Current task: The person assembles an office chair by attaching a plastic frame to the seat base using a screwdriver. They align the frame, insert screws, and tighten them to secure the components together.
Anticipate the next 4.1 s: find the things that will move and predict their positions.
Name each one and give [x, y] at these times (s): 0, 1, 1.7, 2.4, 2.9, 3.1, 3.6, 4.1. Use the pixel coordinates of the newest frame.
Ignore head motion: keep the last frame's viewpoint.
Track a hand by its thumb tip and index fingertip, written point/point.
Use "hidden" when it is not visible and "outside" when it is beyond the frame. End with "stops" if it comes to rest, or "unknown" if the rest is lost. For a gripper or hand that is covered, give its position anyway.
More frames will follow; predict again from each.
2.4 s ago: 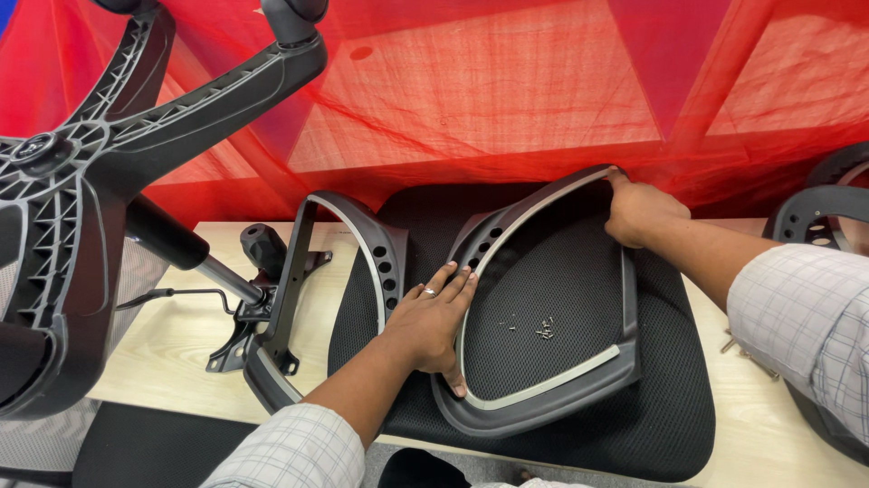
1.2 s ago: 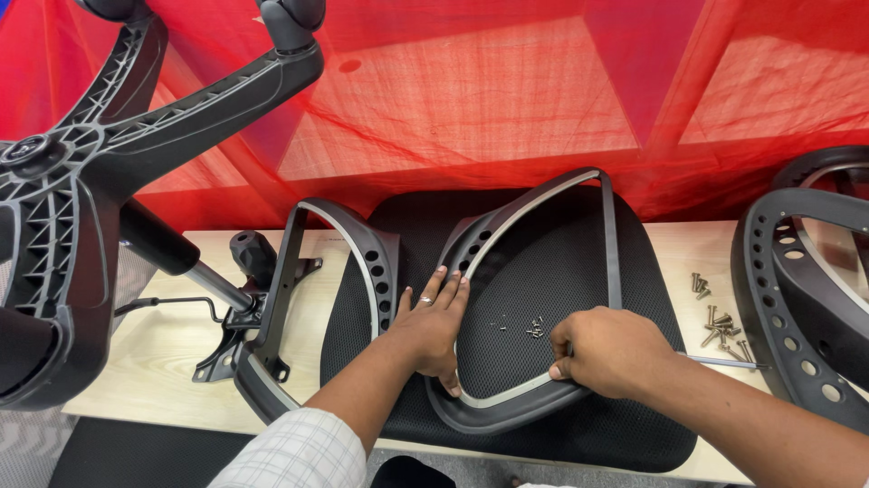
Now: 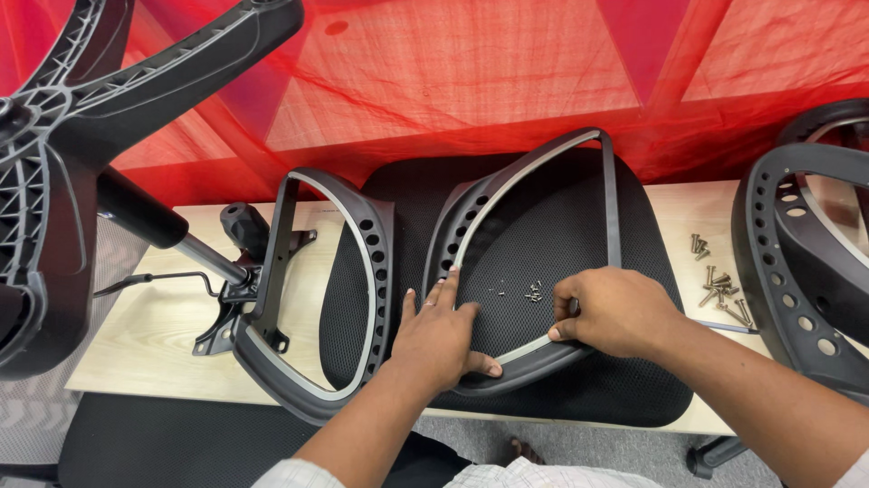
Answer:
black armrest frame with silver trim: [527, 268] [517, 277] [369, 273] [295, 364] [289, 375] [296, 372] [307, 368] [300, 358]
red and black screwdriver: [709, 324] [678, 382] [499, 396] outside outside outside outside outside
left hand: [496, 377]/[475, 316] [530, 410]/[486, 370] [380, 443]/[337, 394] [157, 399]/[168, 376] [223, 429]/[245, 422] [219, 448]/[241, 417] [224, 474]/[242, 406] [213, 458]/[232, 404]
right hand: [550, 337]/[568, 327] [600, 289]/[617, 291] [454, 291]/[501, 241] [339, 395]/[413, 357] [338, 399]/[395, 356] [352, 396]/[400, 348] [347, 417]/[418, 368] [346, 429]/[434, 346]

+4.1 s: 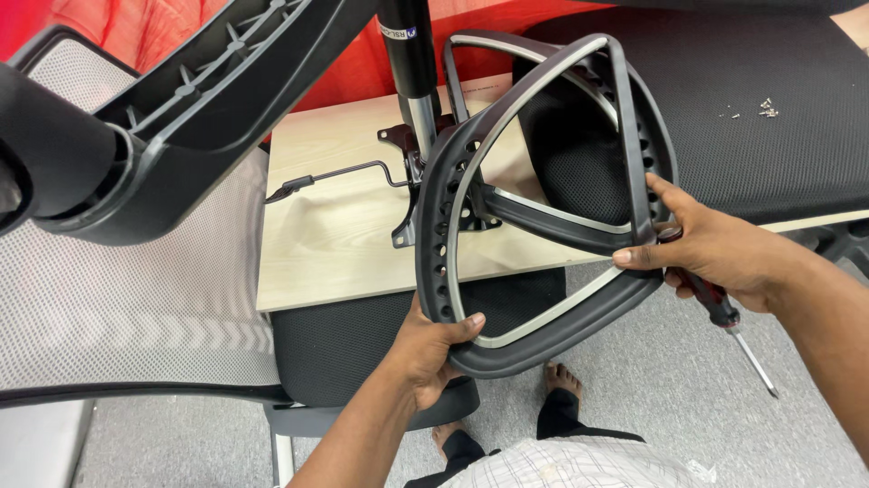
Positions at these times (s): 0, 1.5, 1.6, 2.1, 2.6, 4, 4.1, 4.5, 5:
black armrest frame with silver trim: [538, 217] [348, 353] [335, 348] [333, 276] [337, 252] [336, 235] [334, 235] [334, 237] [323, 241]
red and black screwdriver: [721, 312] [540, 431] [537, 418] [507, 284] [504, 261] [504, 265] [511, 272] [488, 253] [489, 258]
left hand: [484, 319]/[451, 287] [326, 399]/[328, 421] [312, 389]/[326, 414] [333, 325]/[338, 340] [324, 308]/[334, 322] [319, 271]/[331, 282] [320, 274]/[331, 283] [317, 276]/[324, 286] [311, 282]/[319, 295]
right hand: [620, 263]/[662, 188] [422, 391]/[470, 279] [406, 378]/[450, 271] [415, 255]/[427, 234] [417, 230]/[422, 220] [414, 211]/[419, 210] [411, 213]/[418, 215] [407, 220]/[409, 219] [397, 220]/[404, 221]

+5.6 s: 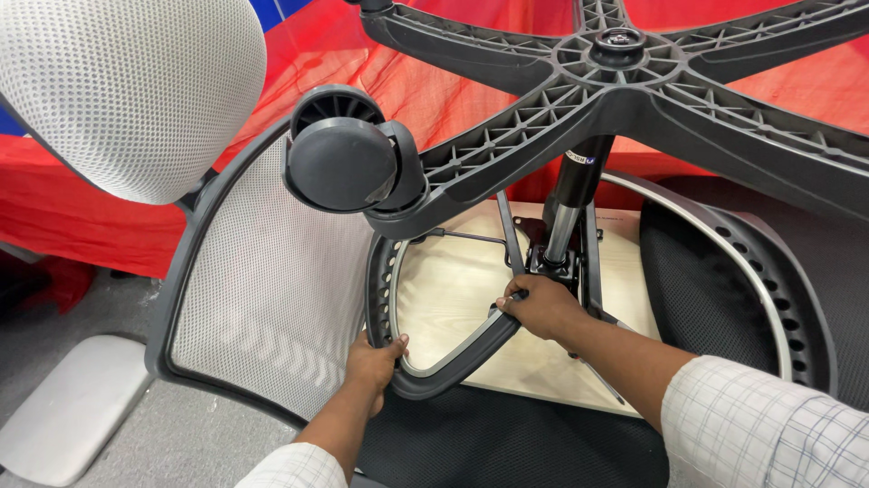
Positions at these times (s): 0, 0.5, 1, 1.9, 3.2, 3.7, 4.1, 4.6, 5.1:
black armrest frame with silver trim: [448, 296] [444, 293] [442, 291] [469, 277] [754, 272] stops
red and black screwdriver: [576, 357] [569, 360] [573, 372] [732, 418] outside outside outside outside outside
left hand: [406, 338]/[393, 334] [439, 339]/[422, 307] [472, 345]/[472, 345] [503, 341]/[466, 309] outside outside outside outside outside
right hand: [495, 304]/[505, 305] [494, 306]/[506, 308] [507, 315]/[510, 295] [674, 335]/[660, 334] outside outside outside outside outside

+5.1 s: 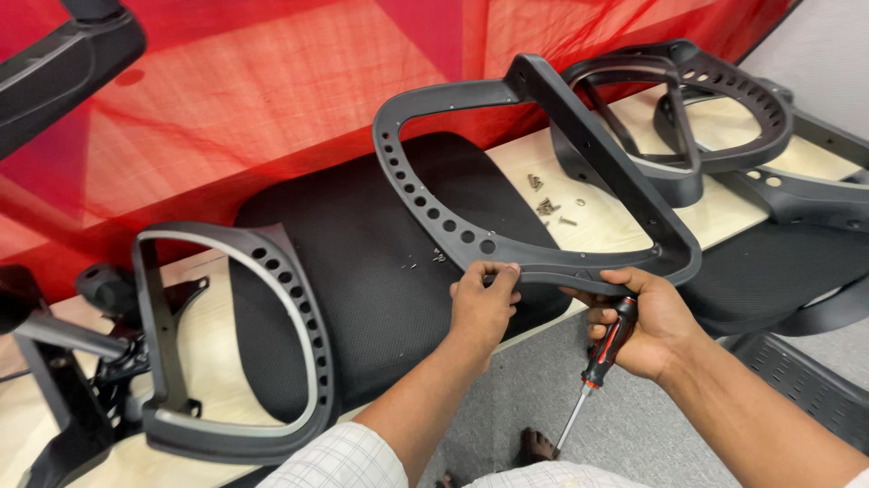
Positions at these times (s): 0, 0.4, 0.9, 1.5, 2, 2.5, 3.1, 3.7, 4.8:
red and black screwdriver: [599, 366] [514, 372] [497, 382] [460, 261] [477, 251] [491, 274] [486, 280] [437, 285] [428, 292]
black perforated armrest frame: [532, 183] [432, 220] [371, 235] [348, 251] [356, 247] [359, 251] [352, 249] [342, 260] [336, 267]
left hand: [515, 262]/[512, 274] [426, 272]/[421, 288] [342, 289]/[337, 297] [395, 326]/[380, 301] [482, 355]/[440, 330] [449, 356]/[438, 323] [436, 355]/[429, 331] [430, 370]/[432, 351] [438, 384]/[426, 347]
right hand: [606, 275]/[585, 280] [510, 282]/[493, 295] [449, 280]/[484, 301] [469, 222]/[467, 193] [479, 221]/[485, 190] [491, 253]/[504, 233] [479, 287]/[485, 249] [420, 287]/[413, 246] [414, 295]/[427, 271]

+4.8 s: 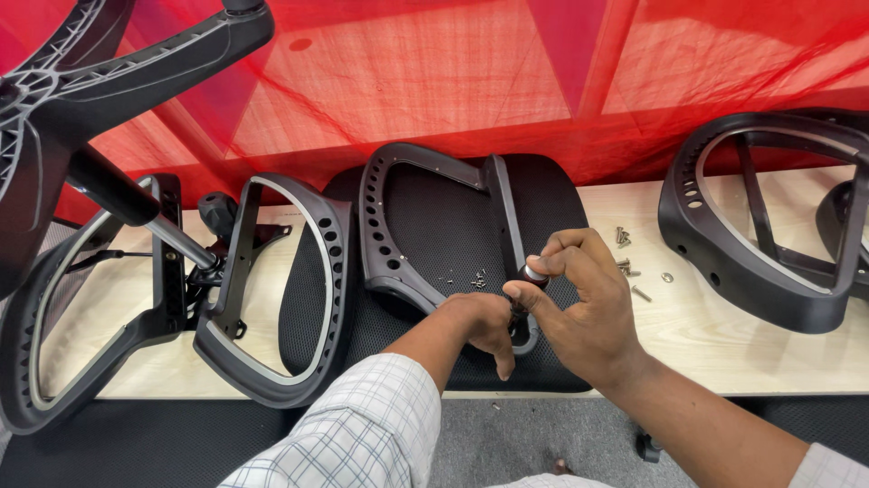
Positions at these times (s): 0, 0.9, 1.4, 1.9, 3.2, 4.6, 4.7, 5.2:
right hand: [511, 289]/[532, 272] [542, 267]/[538, 254] [532, 271]/[539, 263] [530, 271]/[540, 266] [526, 264]/[532, 260] [542, 256]/[539, 253] [531, 264]/[539, 257] [533, 260]/[531, 248]

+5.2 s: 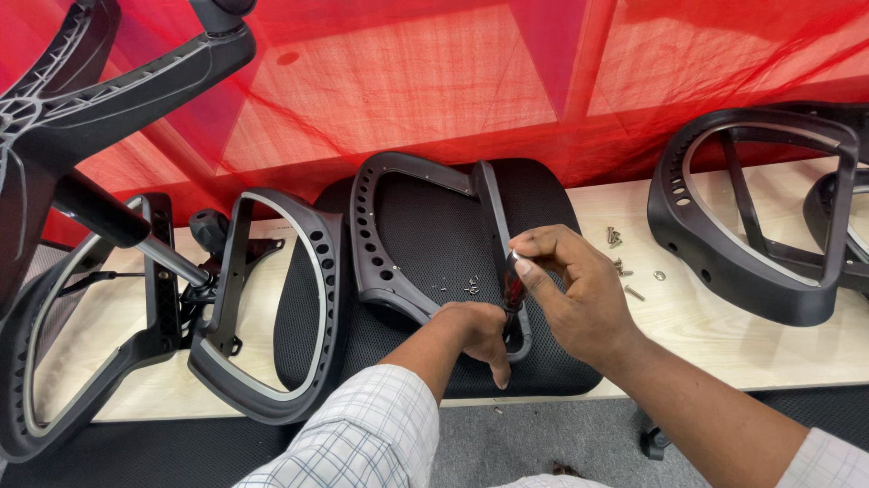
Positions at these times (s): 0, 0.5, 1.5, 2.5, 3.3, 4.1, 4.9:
left hand: [497, 390]/[495, 345] [498, 390]/[492, 352] [502, 387]/[497, 346] [510, 375]/[493, 348] [508, 376]/[493, 350] [511, 372]/[496, 346] [494, 343]/[497, 340]
right hand: [519, 265]/[517, 253] [519, 267]/[511, 259] [522, 258]/[514, 249] [505, 283]/[513, 265] [501, 273]/[509, 266] [521, 269]/[513, 250] [523, 275]/[529, 260]

